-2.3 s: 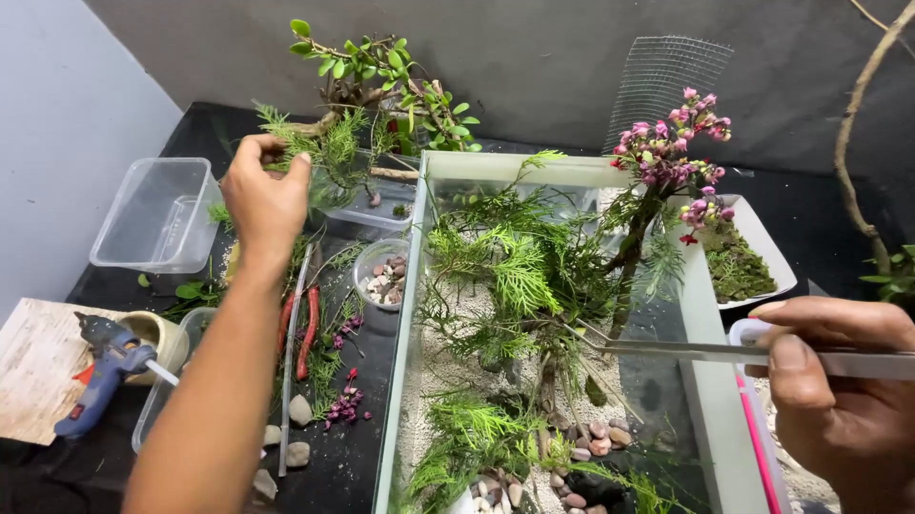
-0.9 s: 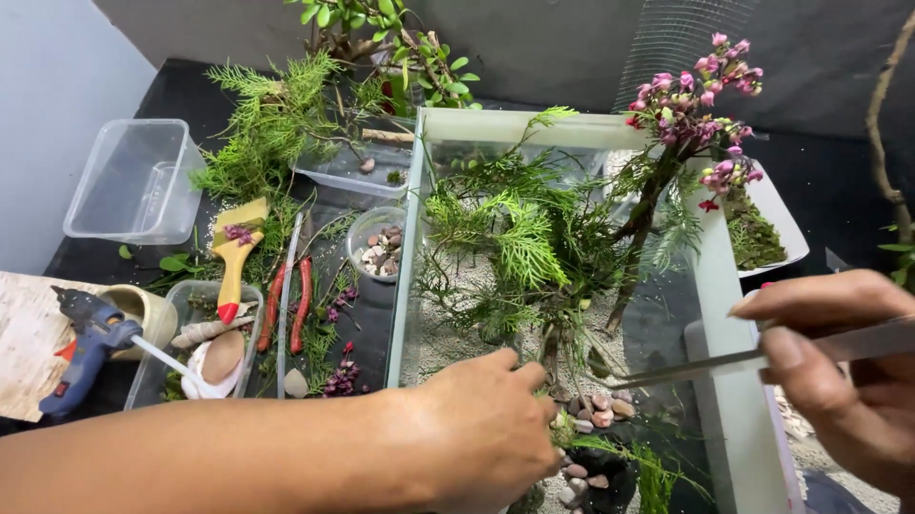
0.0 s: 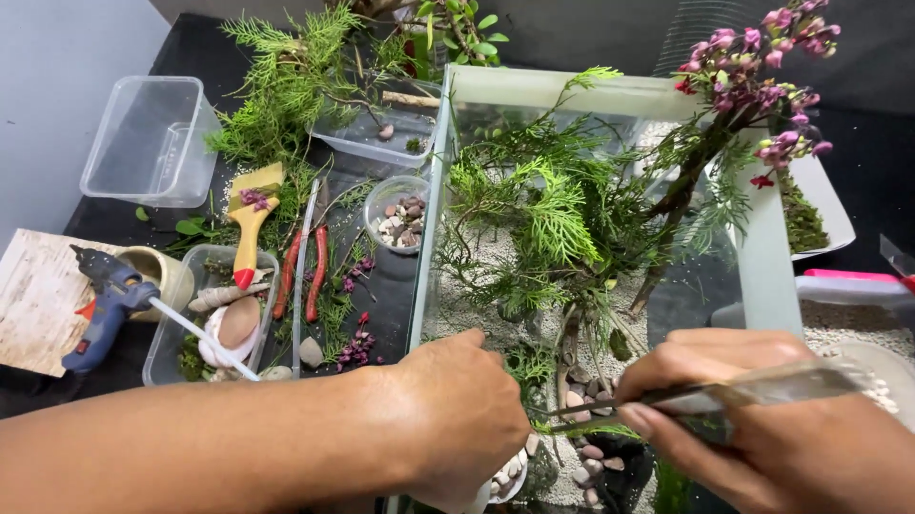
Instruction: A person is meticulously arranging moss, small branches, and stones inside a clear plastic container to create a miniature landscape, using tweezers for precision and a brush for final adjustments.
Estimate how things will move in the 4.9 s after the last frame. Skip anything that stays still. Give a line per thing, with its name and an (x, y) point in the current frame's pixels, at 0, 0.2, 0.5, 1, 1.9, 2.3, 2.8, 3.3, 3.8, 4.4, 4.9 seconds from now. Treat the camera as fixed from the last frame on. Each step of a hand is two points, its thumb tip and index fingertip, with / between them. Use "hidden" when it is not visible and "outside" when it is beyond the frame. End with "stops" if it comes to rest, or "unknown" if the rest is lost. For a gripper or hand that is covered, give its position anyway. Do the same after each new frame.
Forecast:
long metal tweezers: (708, 397) (648, 394) (625, 386) (614, 384) (620, 414) (613, 394) (609, 461) (610, 479) (616, 470) (618, 425) (614, 404)
left hand: (476, 452)/(460, 449) (474, 444)/(450, 460) (474, 437)/(459, 440) (467, 437)/(447, 446) (471, 511)/(463, 445) (472, 510)/(471, 436) (473, 499)/(467, 445) (475, 494)/(467, 450) (476, 476)/(465, 449) (482, 472)/(478, 430) (486, 451)/(468, 439)
right hand: (628, 421)/(620, 400) (590, 418)/(586, 400) (577, 414)/(568, 389) (573, 411)/(595, 399) (570, 431)/(619, 428) (562, 415)/(592, 411) (567, 458)/(582, 450) (586, 469)/(584, 456) (586, 468)/(594, 455) (565, 438)/(592, 426) (563, 423)/(598, 412)

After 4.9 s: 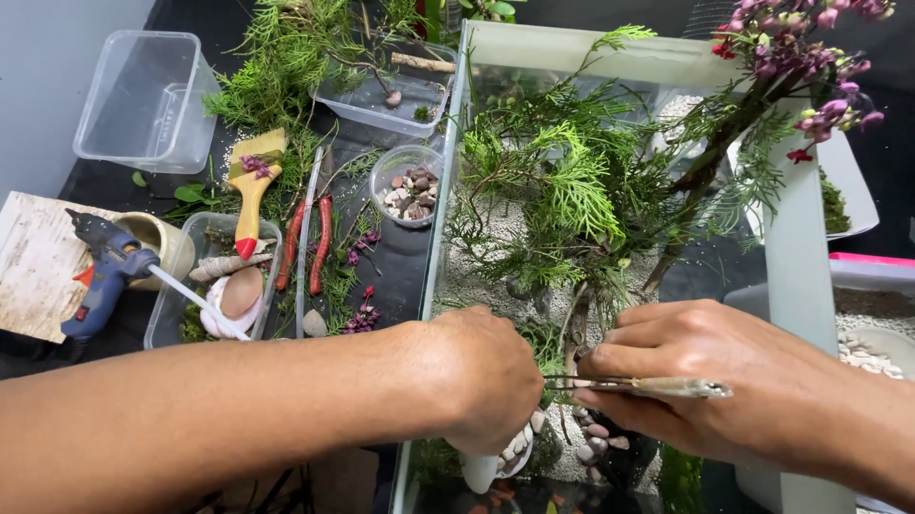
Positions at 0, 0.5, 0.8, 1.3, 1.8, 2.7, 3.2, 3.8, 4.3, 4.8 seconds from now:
long metal tweezers: (632, 385) (636, 448) (635, 461) (676, 405) (661, 395) (652, 389) (658, 367) (643, 379) (721, 355) (752, 336)
left hand: (497, 429)/(478, 416) (500, 439)/(473, 422) (499, 436)/(473, 422) (489, 445)/(473, 417) (488, 428)/(474, 412) (477, 431)/(469, 416) (476, 425)/(470, 413) (473, 433)/(467, 413) (485, 428)/(466, 420) (505, 380)/(502, 390)
right hand: (579, 403)/(615, 392) (597, 433)/(607, 427) (614, 448)/(601, 433) (613, 408)/(649, 402) (609, 403)/(620, 395) (599, 404)/(617, 395) (603, 385)/(619, 376) (589, 399)/(621, 389) (651, 375)/(652, 356) (794, 326)/(771, 315)

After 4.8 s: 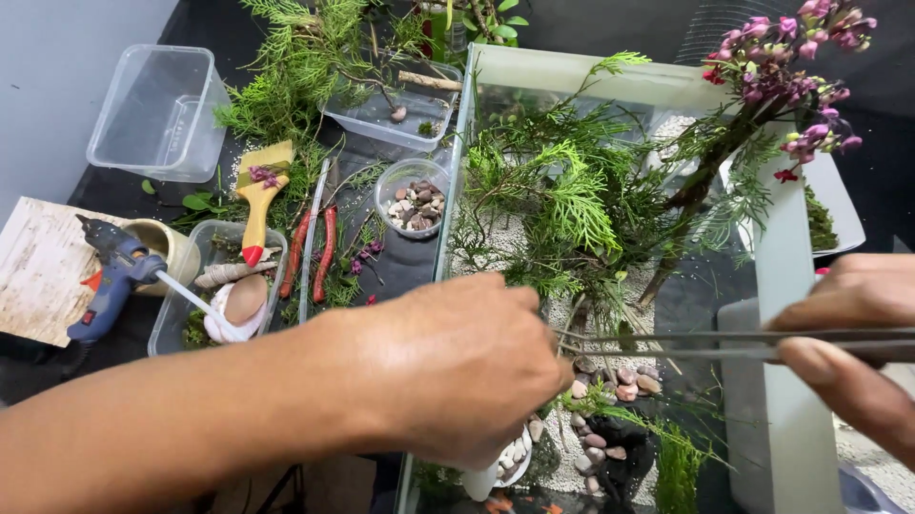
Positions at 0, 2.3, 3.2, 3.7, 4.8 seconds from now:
long metal tweezers: (743, 346) (828, 342) (854, 316) (840, 302) (676, 245)
small green cypress sprig: hidden hidden hidden (606, 270) (577, 295)
left hand: (507, 386)/(503, 396) (603, 313)/(593, 306) (554, 312)/(553, 328) (541, 302)/(505, 321) (517, 378)/(484, 363)
right hand: (782, 336)/(761, 326) outside (867, 286)/(870, 314) (844, 276)/(832, 305) (641, 278)/(666, 272)

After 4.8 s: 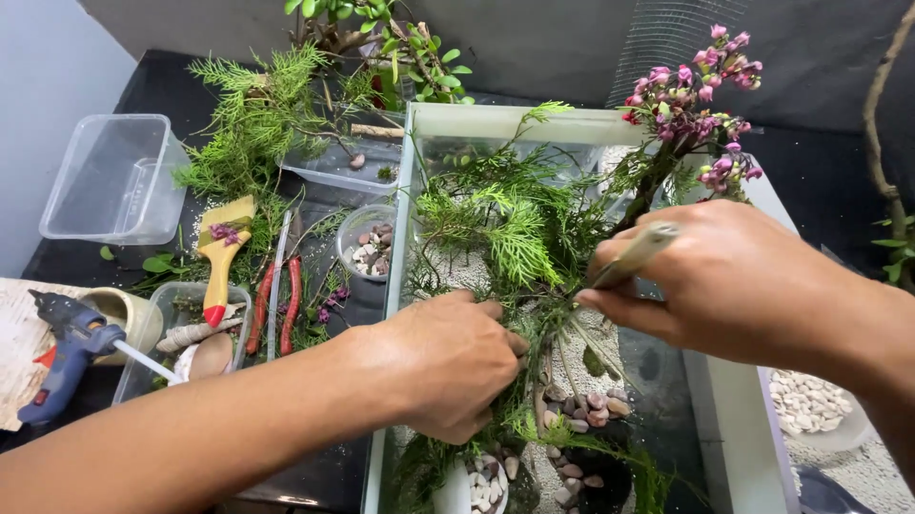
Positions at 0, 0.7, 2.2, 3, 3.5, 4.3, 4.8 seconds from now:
long metal tweezers: (618, 268) (647, 240) (579, 294) (606, 279) (696, 258) (661, 329) (652, 344)
left hand: (483, 411)/(451, 399) (505, 338)/(458, 354) (475, 374)/(461, 387) (478, 367)/(463, 377) (489, 321)/(481, 343) (477, 308)/(438, 335) (477, 316)/(440, 330)
right hand: (589, 302)/(613, 294) (610, 279)/(646, 272) (562, 311)/(591, 307) (576, 308)/(600, 309) (643, 283)/(659, 279) (617, 340)/(658, 350) (596, 349)/(611, 329)

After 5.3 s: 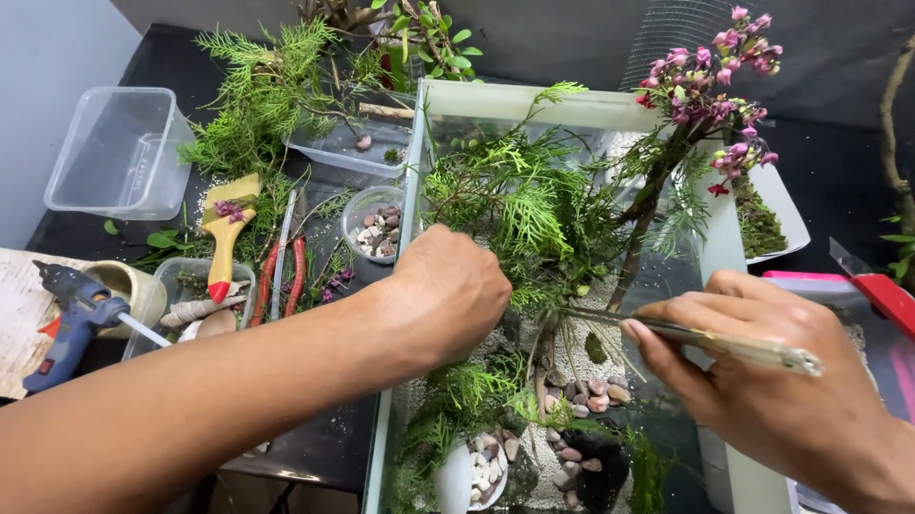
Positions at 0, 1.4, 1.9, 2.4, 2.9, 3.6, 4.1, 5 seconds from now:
long metal tweezers: (683, 334) (737, 363) (747, 391) (749, 374) (656, 388) (717, 397) (808, 390) (766, 328)
small green cypress sprig: (532, 297) hidden hidden hidden hidden hidden hidden (519, 332)
left hand: (480, 300)/(441, 314) (551, 283)/(519, 304) (567, 278)/(547, 290) (570, 284)/(554, 296) (561, 295)/(562, 286) (561, 292)/(555, 296) (569, 273)/(576, 260) (549, 253)/(535, 284)
right hand: (637, 338)/(643, 323) (674, 359)/(682, 346) (679, 385)/(687, 365) (728, 374)/(735, 369) (624, 388)/(656, 387) (647, 389)/(657, 370) (726, 392)/(674, 349) (698, 358)/(679, 326)

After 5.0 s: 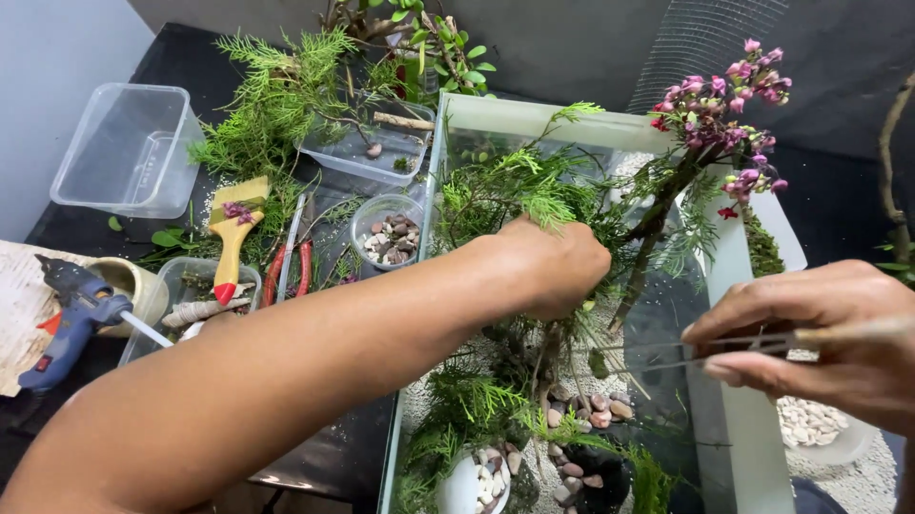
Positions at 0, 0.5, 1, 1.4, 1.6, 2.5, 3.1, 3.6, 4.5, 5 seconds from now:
long metal tweezers: (772, 343) (742, 333) (700, 337) (659, 352) (661, 356) (636, 346) (612, 340) (607, 348) (616, 355) (616, 337)
left hand: (558, 264)/(543, 293) (564, 265)/(543, 282) (555, 280)/(547, 293) (560, 281)/(558, 288) (563, 288)/(553, 291) (558, 287)/(553, 293) (568, 289)/(549, 299) (561, 288)/(555, 298) (561, 290)/(553, 303) (567, 294)/(552, 302)
right hand: (705, 370)/(687, 339) (690, 358)/(675, 331) (655, 350)/(641, 330) (617, 368)/(605, 344) (621, 369)/(610, 349) (606, 363)/(592, 346) (580, 356)/(577, 337) (580, 361)/(578, 342) (585, 371)/(576, 351) (578, 361)/(576, 341)

